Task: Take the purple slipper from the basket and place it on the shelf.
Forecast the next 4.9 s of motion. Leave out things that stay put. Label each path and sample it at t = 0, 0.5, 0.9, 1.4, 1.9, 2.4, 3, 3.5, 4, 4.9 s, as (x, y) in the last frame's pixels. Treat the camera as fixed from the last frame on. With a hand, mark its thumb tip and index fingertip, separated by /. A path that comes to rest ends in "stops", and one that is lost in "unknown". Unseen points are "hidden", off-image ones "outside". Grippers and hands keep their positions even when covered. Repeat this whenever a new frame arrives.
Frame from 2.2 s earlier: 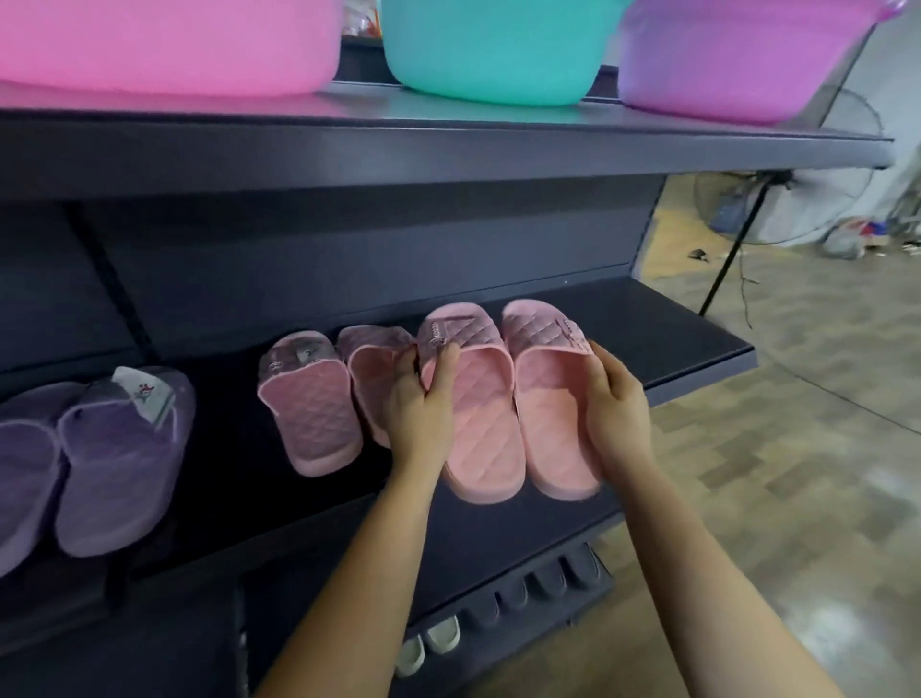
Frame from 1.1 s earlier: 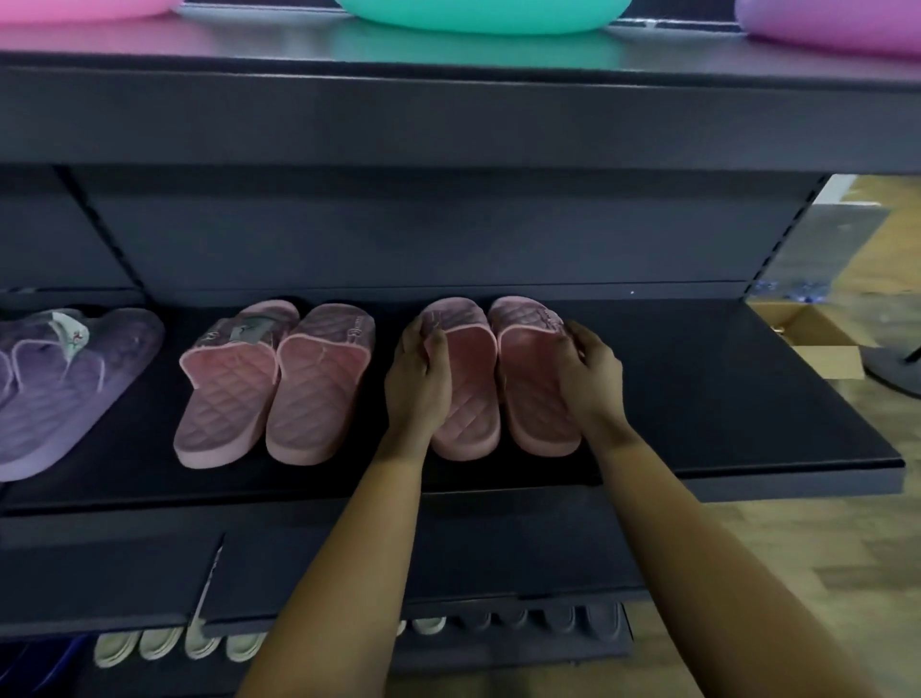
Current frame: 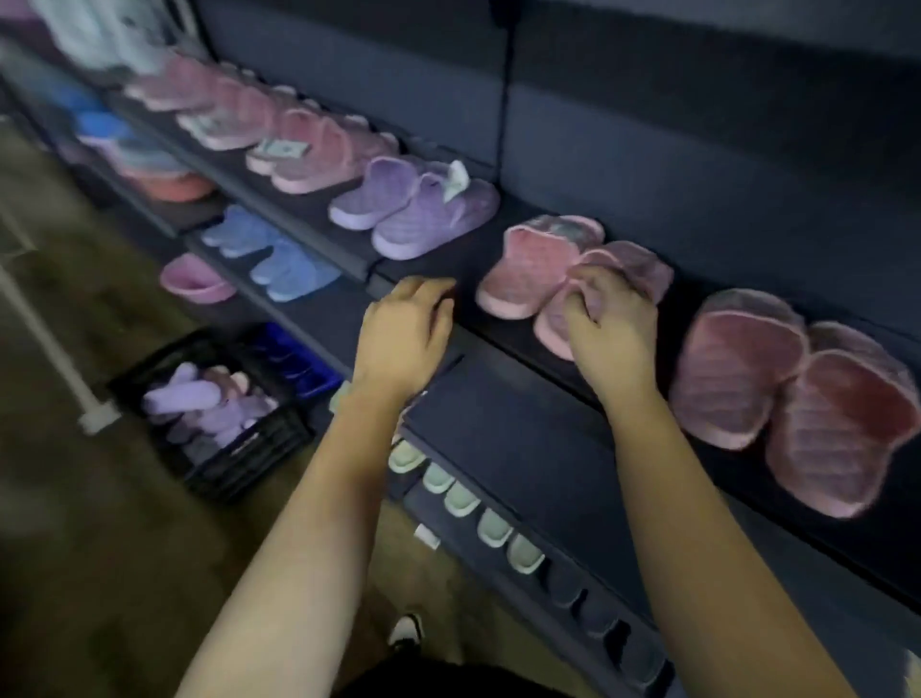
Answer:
purple quilted slipper: (223, 417) (223, 417) (223, 417) (223, 417) (223, 417) (223, 417) (223, 417) (223, 417) (223, 417) (246, 419)
left hand: (448, 303)/(450, 286) outside outside outside/(5, 275) (90, 256)/(108, 250) (125, 325)/(142, 321) (184, 387)/(195, 385) (204, 396)/(215, 395) (213, 392)/(224, 392) (247, 407)/(254, 396)
right hand: (576, 290)/(571, 273) (149, 373)/(140, 361) (60, 362)/(59, 356) (116, 289)/(125, 288) (153, 292)/(166, 294) (161, 362)/(172, 367) (218, 419)/(228, 423) (222, 438)/(249, 438) (229, 427)/(247, 430) (251, 427)/(264, 439)

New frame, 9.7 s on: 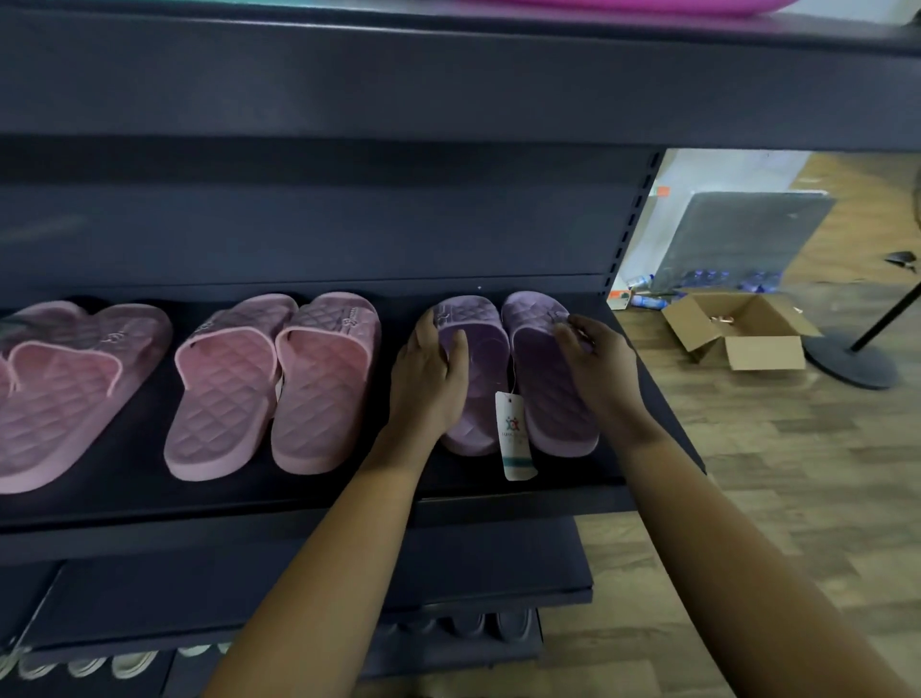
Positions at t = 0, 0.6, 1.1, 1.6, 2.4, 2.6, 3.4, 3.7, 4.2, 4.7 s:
purple quilted slipper: (548, 373) (553, 372) (571, 389) hidden hidden hidden hidden hidden hidden hidden
left hand: (459, 331)/(431, 310) (459, 336)/(431, 311) (325, 482)/(297, 449) unknown
right hand: (557, 326)/(560, 334) (568, 331)/(564, 339) (453, 410)/(440, 386) outside unknown

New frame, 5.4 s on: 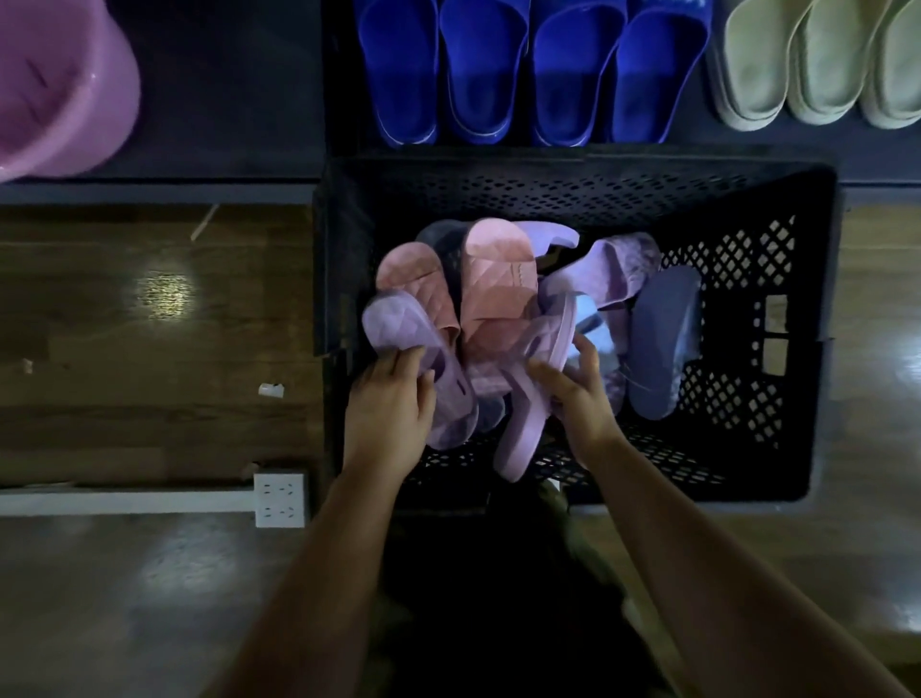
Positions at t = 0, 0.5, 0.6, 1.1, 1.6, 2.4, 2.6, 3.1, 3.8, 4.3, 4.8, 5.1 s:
purple quilted slipper: (424, 367) (450, 374) (456, 356) (463, 339) (483, 348) hidden hidden hidden hidden hidden hidden hidden
purple quilted slipper: (535, 386) (578, 375) (590, 372) (567, 342) (581, 331) hidden hidden hidden hidden hidden hidden hidden
left hand: (427, 376)/(421, 353) (454, 366)/(446, 372) (442, 340)/(437, 353) (433, 335)/(406, 337) (457, 312)/(446, 296) unknown
right hand: (529, 368)/(554, 337) (585, 362)/(584, 332) (602, 352)/(586, 336) (600, 335)/(588, 327) (616, 295)/(604, 291) unknown

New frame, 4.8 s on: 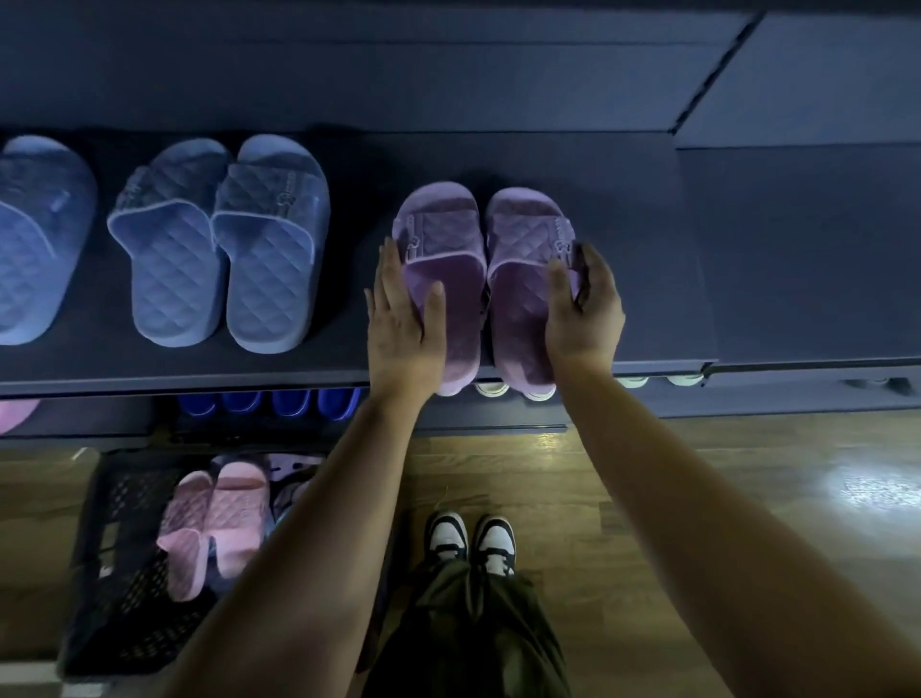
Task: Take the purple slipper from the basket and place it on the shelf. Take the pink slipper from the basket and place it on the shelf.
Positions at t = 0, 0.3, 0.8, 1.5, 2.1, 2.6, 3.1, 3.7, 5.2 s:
purple quilted slipper: (442, 285) (443, 252) (444, 242) (440, 253) stops
purple quilted slipper: (527, 291) (527, 258) (527, 247) stops
pink quilted slipper: (184, 533) (184, 533) (184, 533) (184, 533) (184, 533) (184, 533) (184, 533) (184, 533) (92, 583)
pink quilted slipper: (237, 515) (237, 515) (237, 515) (237, 515) (237, 515) (237, 515) (237, 515) (231, 520) (188, 584)
left hand: (435, 282)/(390, 238) (441, 247)/(400, 208) (448, 247)/(398, 202) (355, 414)/(344, 380) outside (17, 652)/(30, 629) (127, 571)/(138, 563) (150, 560)/(159, 547) (53, 569)/(71, 560)
right hand: (556, 261)/(579, 244) (558, 232)/(571, 220) (548, 234)/(574, 210) (504, 376)/(509, 340) (170, 626)/(196, 589) (166, 618)/(184, 600) (232, 542)/(242, 539) (238, 513)/(259, 515) (202, 568)/(233, 562)

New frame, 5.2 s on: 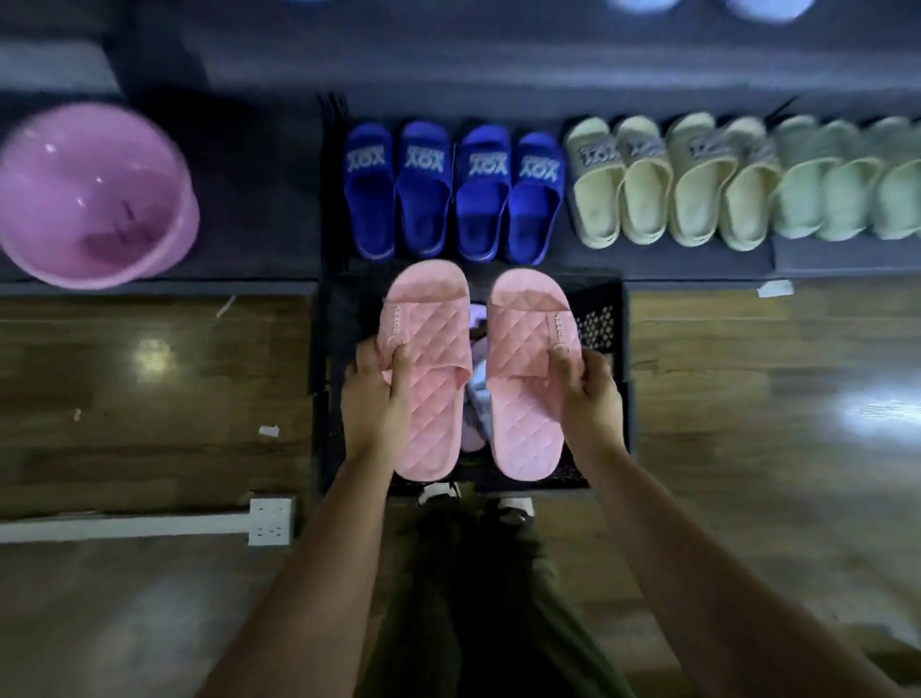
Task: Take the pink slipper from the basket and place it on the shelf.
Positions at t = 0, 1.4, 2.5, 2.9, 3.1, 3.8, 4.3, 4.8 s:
pink quilted slipper: (427, 368) hidden outside outside outside outside outside outside
pink quilted slipper: (530, 373) hidden outside outside outside outside outside outside

